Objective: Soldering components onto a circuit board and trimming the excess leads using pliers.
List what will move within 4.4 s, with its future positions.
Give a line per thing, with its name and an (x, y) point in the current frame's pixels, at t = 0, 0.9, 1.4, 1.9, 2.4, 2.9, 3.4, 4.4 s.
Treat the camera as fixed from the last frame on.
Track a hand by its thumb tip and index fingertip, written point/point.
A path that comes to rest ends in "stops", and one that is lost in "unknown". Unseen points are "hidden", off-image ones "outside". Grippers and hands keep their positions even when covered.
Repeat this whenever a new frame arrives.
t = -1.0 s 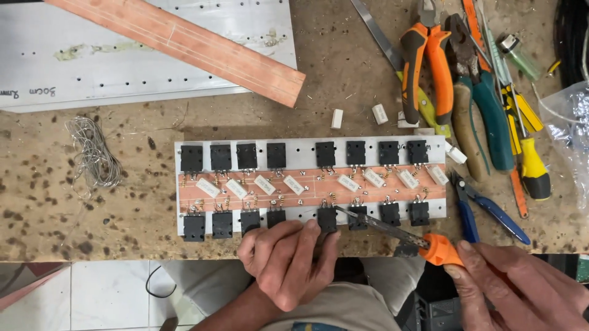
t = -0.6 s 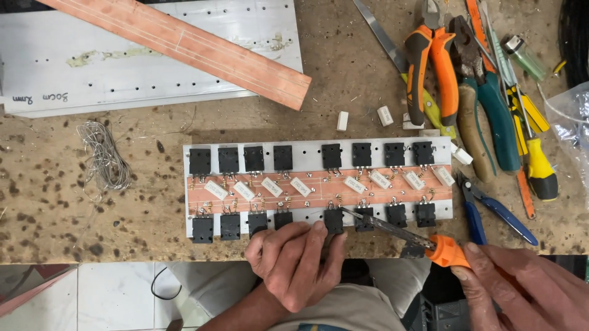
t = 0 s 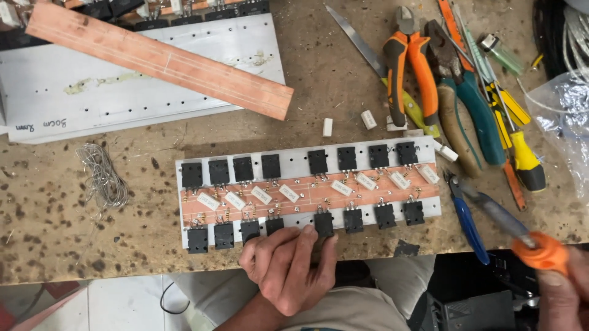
orange-handled soldering iron: (532, 245) outside hidden hidden hidden hidden hidden hidden
right hand: (501, 264)/(514, 251) outside unknown

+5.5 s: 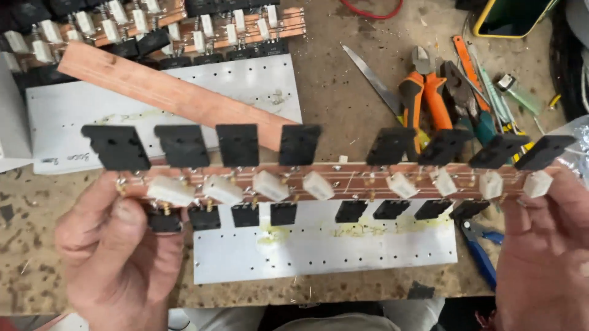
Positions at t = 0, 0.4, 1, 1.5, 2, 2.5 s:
copper circuit board with black transistors and one row of white resistors: (333, 182) (323, 206) (324, 223) (324, 223) (325, 228) (314, 231)
left hand: (130, 209)/(116, 174) (171, 224)/(163, 192) (213, 246)/(196, 217) (201, 245)/(184, 213) (182, 294)/(180, 238) (205, 298)/(187, 238)
right hand: (586, 243)/(562, 177) (475, 246)/(481, 196) (466, 251)/(467, 213) (482, 257)/(476, 219) (453, 270)/(482, 226) (491, 207)/(491, 197)

